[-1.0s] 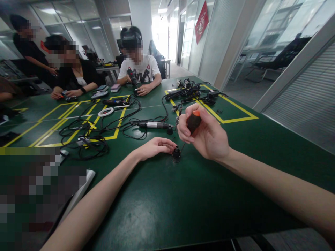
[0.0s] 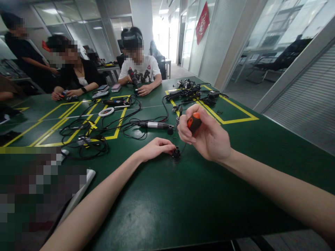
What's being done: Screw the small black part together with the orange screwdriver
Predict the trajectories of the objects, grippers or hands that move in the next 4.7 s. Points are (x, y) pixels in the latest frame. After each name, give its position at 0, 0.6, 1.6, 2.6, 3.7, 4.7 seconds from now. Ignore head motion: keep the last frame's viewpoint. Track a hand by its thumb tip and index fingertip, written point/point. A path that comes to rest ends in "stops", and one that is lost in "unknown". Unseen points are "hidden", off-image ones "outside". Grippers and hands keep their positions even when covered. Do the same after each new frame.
orange and black screwdriver: (192, 125) (192, 126) (193, 126) (193, 125) (192, 125) (186, 131)
left hand: (179, 149)/(177, 152) (179, 148)/(177, 150) (175, 163)/(176, 152) (173, 163)/(175, 153) (176, 165)/(180, 155) (176, 165)/(181, 156)
right hand: (197, 107)/(191, 120) (197, 104)/(188, 125) (197, 107)/(192, 119) (196, 105)/(188, 126) (196, 104)/(184, 116) (190, 118)/(176, 117)

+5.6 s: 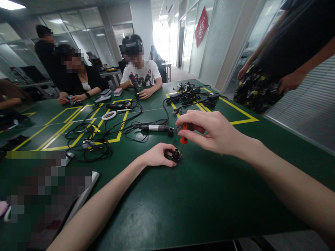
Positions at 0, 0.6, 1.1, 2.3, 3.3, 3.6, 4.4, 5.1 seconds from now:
orange and black screwdriver: (185, 135) (190, 134) (189, 135) (189, 131) (187, 133) (189, 132) (199, 125) (195, 127)
left hand: (177, 168)/(180, 158) (177, 167)/(181, 159) (177, 167)/(182, 159) (176, 167)/(183, 158) (180, 163)/(184, 157) (180, 163)/(183, 158) stops
right hand: (179, 134)/(174, 130) (185, 136)/(181, 132) (182, 134)/(186, 135) (181, 133)/(184, 130) (176, 135)/(174, 129) (180, 135)/(182, 133) (193, 129)/(196, 131) (190, 131)/(193, 132)

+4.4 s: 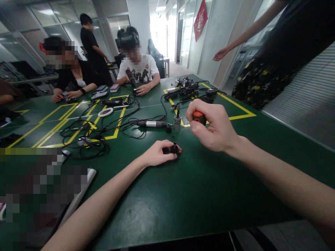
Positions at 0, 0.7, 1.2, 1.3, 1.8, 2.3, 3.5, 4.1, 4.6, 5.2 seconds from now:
orange and black screwdriver: (196, 119) (192, 122) (191, 123) (191, 123) (196, 129) (186, 129) (180, 130) stops
left hand: (177, 157)/(181, 153) (178, 157)/(183, 154) (177, 157)/(183, 155) (175, 158)/(183, 154) (179, 161)/(178, 150) (175, 160)/(178, 149) (173, 151)/(174, 148) (171, 154)/(173, 149) (170, 156)/(174, 149) (169, 157)/(174, 150)
right hand: (190, 124)/(193, 126) (187, 126)/(190, 127) (187, 128)/(189, 129) (186, 128)/(189, 129) (189, 116)/(191, 120) (181, 121)/(182, 121) (178, 124)/(168, 119) (176, 127)/(165, 119) (181, 125)/(166, 116) (176, 124)/(166, 116)

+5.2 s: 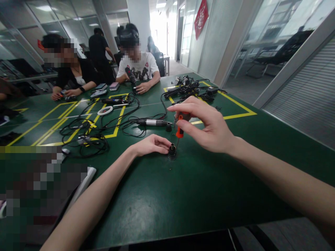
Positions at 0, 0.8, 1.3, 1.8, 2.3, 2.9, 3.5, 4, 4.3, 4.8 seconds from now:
left hand: (169, 155)/(174, 149) (170, 153)/(173, 150) (169, 156)/(173, 149) (170, 154)/(174, 149) (169, 155)/(174, 149) (170, 154)/(173, 149) (169, 158)/(174, 151) (173, 163)/(175, 152) stops
right hand: (177, 122)/(166, 114) (178, 123)/(166, 117) (177, 126)/(167, 121) (178, 124)/(163, 112) (174, 125)/(164, 115) (174, 124)/(168, 121) (175, 127)/(173, 125) (175, 126)/(169, 122) (173, 130)/(168, 119) (174, 136)/(165, 115)

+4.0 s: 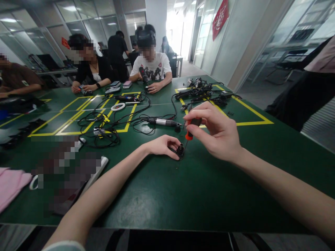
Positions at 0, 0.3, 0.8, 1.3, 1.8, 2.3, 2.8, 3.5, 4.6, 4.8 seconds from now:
right hand: (187, 126)/(182, 122) (184, 130)/(181, 119) (184, 136)/(178, 115) (181, 139)/(177, 116) (183, 140)/(177, 118) (185, 139)/(182, 120) (181, 139)/(176, 113) (183, 142)/(172, 116) (181, 149)/(183, 144) (181, 144)/(182, 140)

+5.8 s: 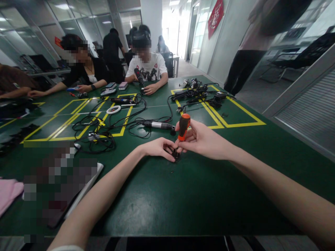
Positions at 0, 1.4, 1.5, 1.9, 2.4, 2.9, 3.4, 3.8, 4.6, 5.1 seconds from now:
orange and black screwdriver: (183, 130) (188, 131) (188, 131) (190, 131) (188, 132) (193, 136) (187, 132) (187, 133) (185, 137) (191, 136)
right hand: (174, 147)/(176, 132) (176, 136)/(181, 134) (178, 137)/(176, 124) (186, 137)/(182, 126) (187, 135)/(181, 128) (184, 130)/(189, 126) (185, 134)/(176, 126) (186, 134)/(176, 130) (188, 128)/(182, 133) (193, 120)/(192, 127)

